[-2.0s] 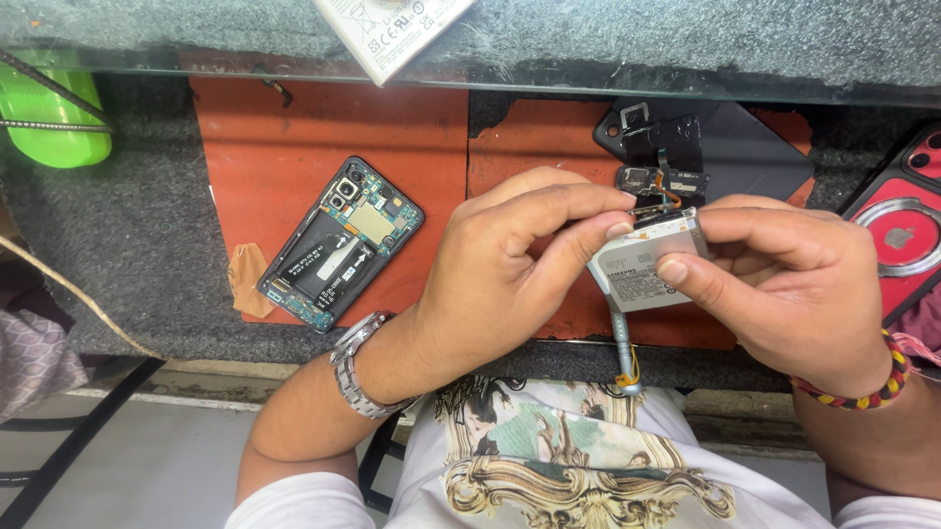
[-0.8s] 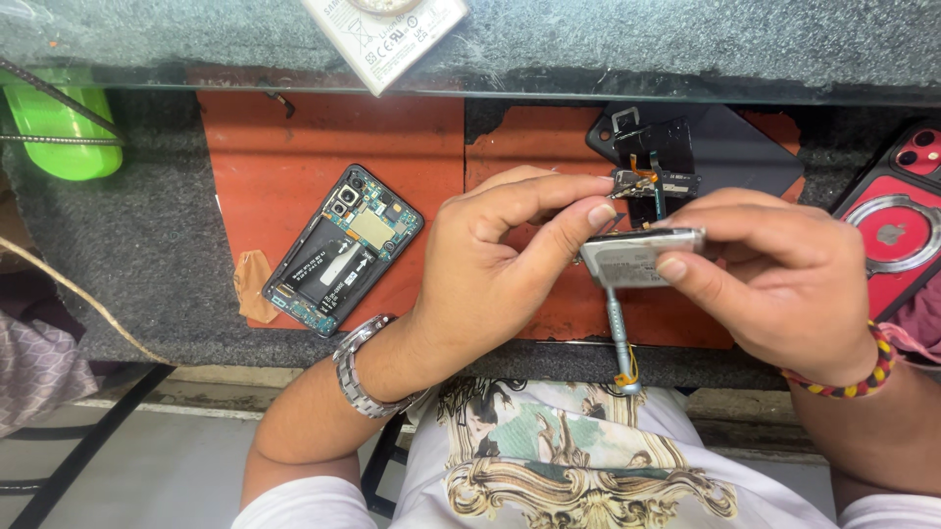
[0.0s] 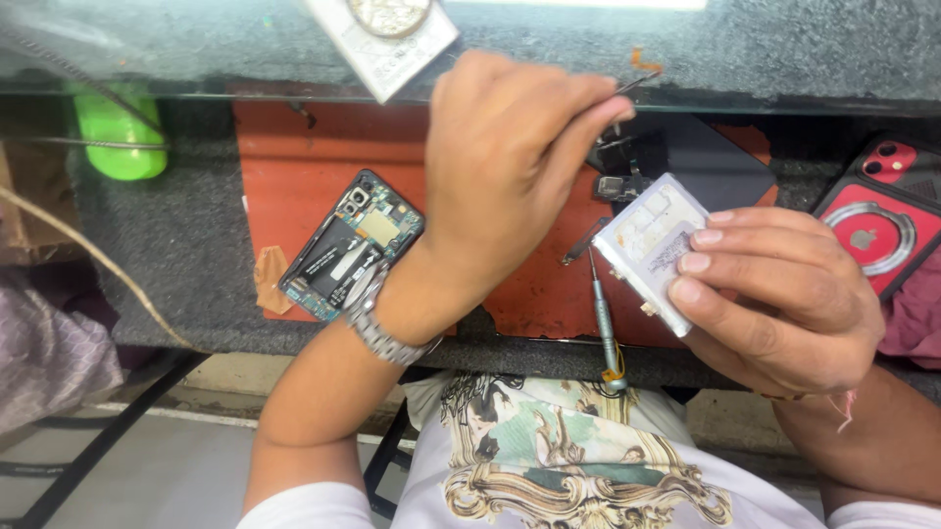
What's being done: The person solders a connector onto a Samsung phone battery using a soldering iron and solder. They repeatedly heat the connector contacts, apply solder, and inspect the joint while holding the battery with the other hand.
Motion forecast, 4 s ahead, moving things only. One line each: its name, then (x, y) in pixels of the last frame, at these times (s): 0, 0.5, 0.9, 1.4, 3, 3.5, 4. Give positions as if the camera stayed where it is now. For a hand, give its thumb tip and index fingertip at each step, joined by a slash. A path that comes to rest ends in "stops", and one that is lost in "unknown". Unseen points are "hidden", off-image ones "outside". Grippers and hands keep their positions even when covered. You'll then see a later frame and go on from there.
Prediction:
silver phone battery cell: (662, 253) (658, 227) (652, 221) (648, 222) (832, 11) (828, 10) (805, 23)
battery connector strip with orange flex cable: (635, 81) (621, 30) (607, 5) (570, 17) stops
left hand: (621, 108)/(609, 93) (647, 44)/(624, 27) (638, 37)/(619, 7) (621, 46)/(602, 15) unknown
right hand: (662, 294)/(686, 282) (687, 245)/(704, 225) (682, 235)/(697, 210) (679, 238)/(698, 216) (774, 128)/(807, 85) (769, 127)/(801, 87) (804, 189)/(874, 147)

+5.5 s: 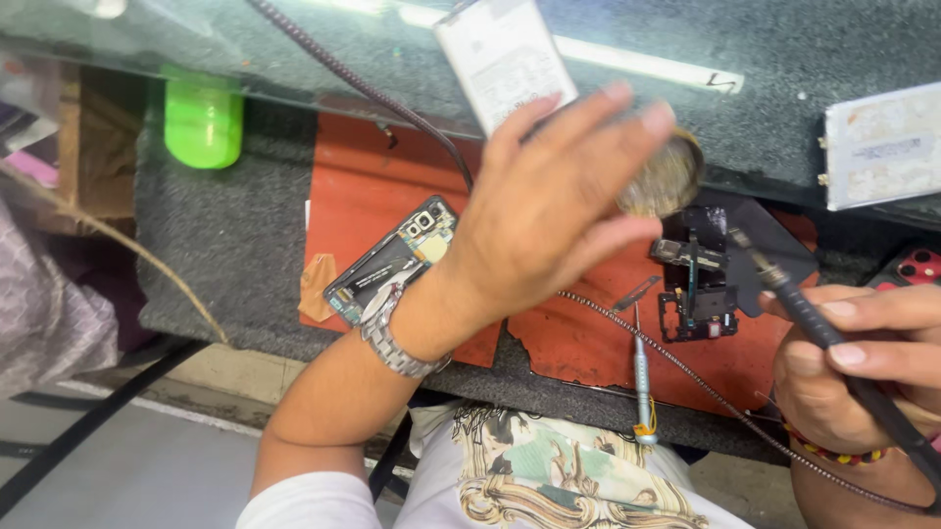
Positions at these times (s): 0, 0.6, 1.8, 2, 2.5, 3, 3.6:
round tin of solder and flux: (659, 173) (677, 249) (674, 249) (673, 246) (673, 249) (670, 244) (637, 172)
black soldering iron: (823, 335) (770, 337) (753, 355) (743, 349) (745, 347) (809, 309) (814, 298)
left hand: (641, 231)/(637, 124) (659, 305)/(688, 189) (658, 303)/(675, 193) (658, 301)/(672, 190) (658, 302)/(675, 191) (644, 302)/(660, 181) (618, 242)/(594, 115)
right hand: (803, 343)/(847, 347) (730, 326)/(770, 327) (708, 335)/(731, 340) (706, 340)/(728, 345) (704, 341)/(724, 343) (782, 319)/(826, 313) (823, 309)/(842, 297)

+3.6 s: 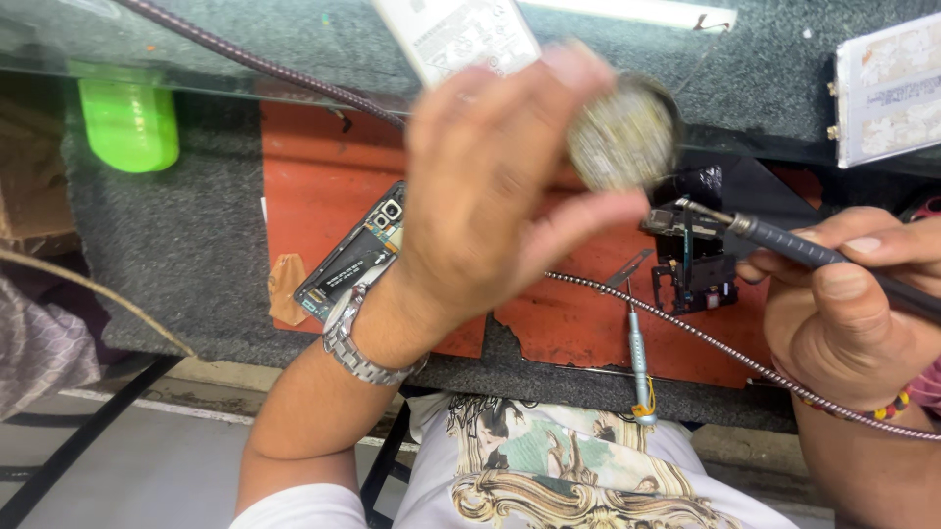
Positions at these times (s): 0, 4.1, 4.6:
round tin of solder and flux: (623, 135) (473, 5) (473, 5)
black soldering iron: (823, 260) hidden (426, 312)
left hand: (605, 220)/(564, 77) outside (438, 369)/(424, 392)
right hand: (834, 272)/(855, 257) (773, 270)/(795, 261) (723, 318)/(742, 312)

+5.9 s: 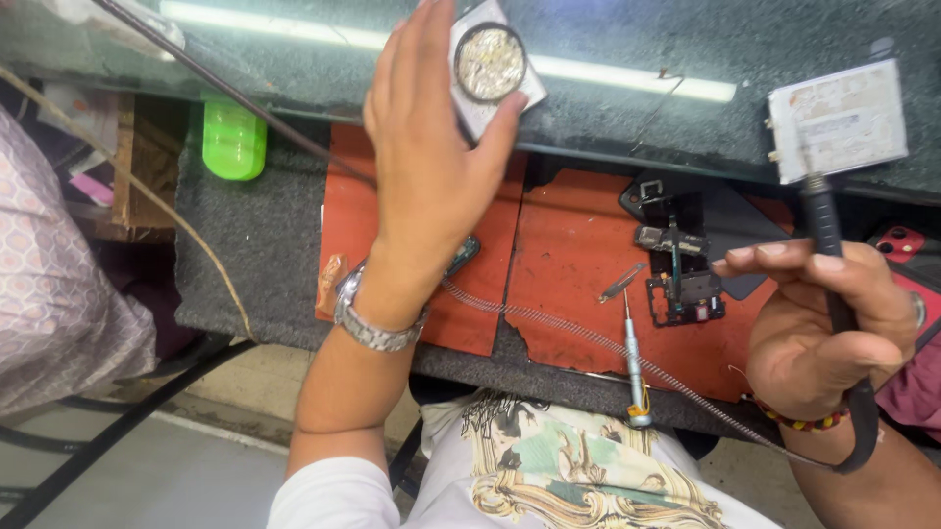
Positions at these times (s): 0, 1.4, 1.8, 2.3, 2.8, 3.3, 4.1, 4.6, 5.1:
battery connector strip with orange flex cable: (657, 106) (657, 106) (657, 106) (657, 106) (657, 106) (657, 106) (662, 130) (662, 155) (709, 272)
round tin of solder and flux: (490, 63) (638, 210) (636, 210) (637, 209) (628, 195) (544, 106) stops
black soldering iron: (831, 264) (712, 307) (711, 308) (709, 310) (722, 312) (773, 297) (758, 281) (880, 281) (840, 294)
left hand: (517, 104)/(443, 9) (648, 264)/(618, 169) (646, 263)/(615, 173) (648, 264)/(617, 178) (641, 245)/(604, 155) (608, 182)/(613, 123) (615, 188)/(637, 162) (613, 201)/(637, 189) (657, 288)/(674, 297)
right hand: (864, 365)/(819, 261) (681, 309)/(703, 312) (680, 308)/(702, 311) (679, 311)/(701, 315) (694, 314)/(719, 322) (740, 287)/(782, 297) (732, 276)/(762, 279) (743, 270)/(818, 268) (729, 260)/(799, 281)

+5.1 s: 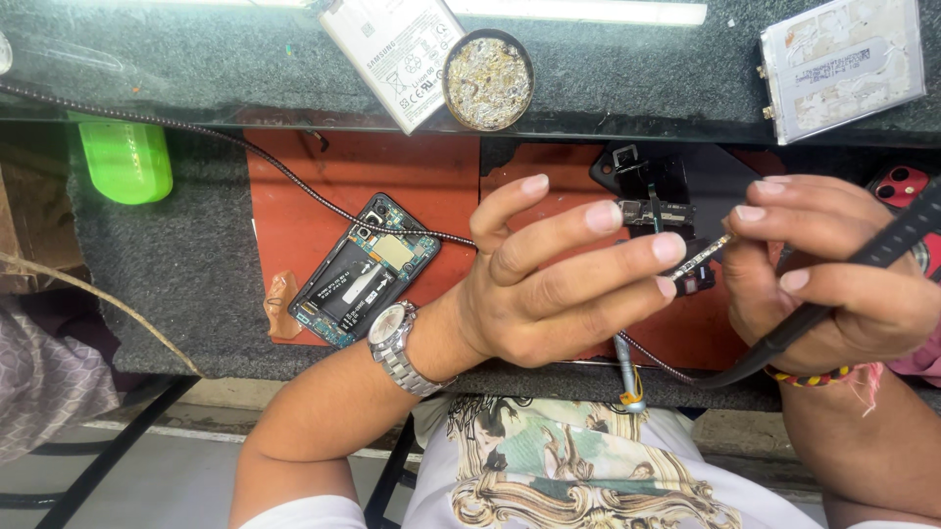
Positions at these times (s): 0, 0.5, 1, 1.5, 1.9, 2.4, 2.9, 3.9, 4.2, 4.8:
battery connector strip with orange flex cable: (701, 257) (635, 123) (635, 97) stops
black soldering iron: (853, 272) (886, 296) (772, 244) (767, 228) (754, 229) stops
left hand: (644, 284)/(664, 296) (588, 175)/(613, 171) (570, 154)/(592, 144) (570, 157)/(593, 148) stops
right hand: (721, 236)/(805, 261) (818, 330)/(889, 230) (742, 241)/(778, 231) (723, 218)/(768, 214) (713, 222)/(746, 221) (712, 221)/(742, 223) (714, 222)/(742, 220) (720, 227)/(745, 222) (715, 221)/(747, 223) (719, 228)/(747, 222)

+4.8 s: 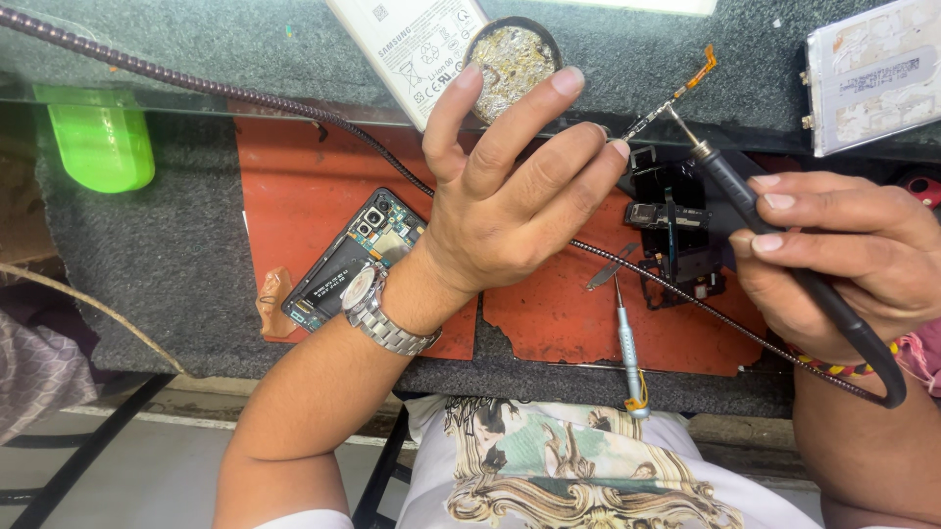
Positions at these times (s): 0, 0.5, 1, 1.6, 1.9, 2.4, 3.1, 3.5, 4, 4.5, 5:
battery connector strip with orange flex cable: (669, 103) (669, 103) (669, 103) (668, 102) (670, 101) (672, 101) (669, 100) (670, 102) (670, 102) (671, 101) (691, 185)
black soldering iron: (778, 241) (770, 248) (776, 242) (745, 266) (741, 263) (746, 261) (743, 263) (747, 258) (752, 257) (747, 259) (924, 317)
right hand: (737, 237)/(769, 234) (730, 235)/(764, 236) (734, 235)/(769, 237) (704, 254)/(729, 259) (701, 254)/(727, 257) (706, 253)/(728, 257) (705, 254)/(728, 255) (708, 254)/(730, 255) (708, 252)/(732, 254) (708, 254)/(733, 258) (878, 295)/(919, 240)

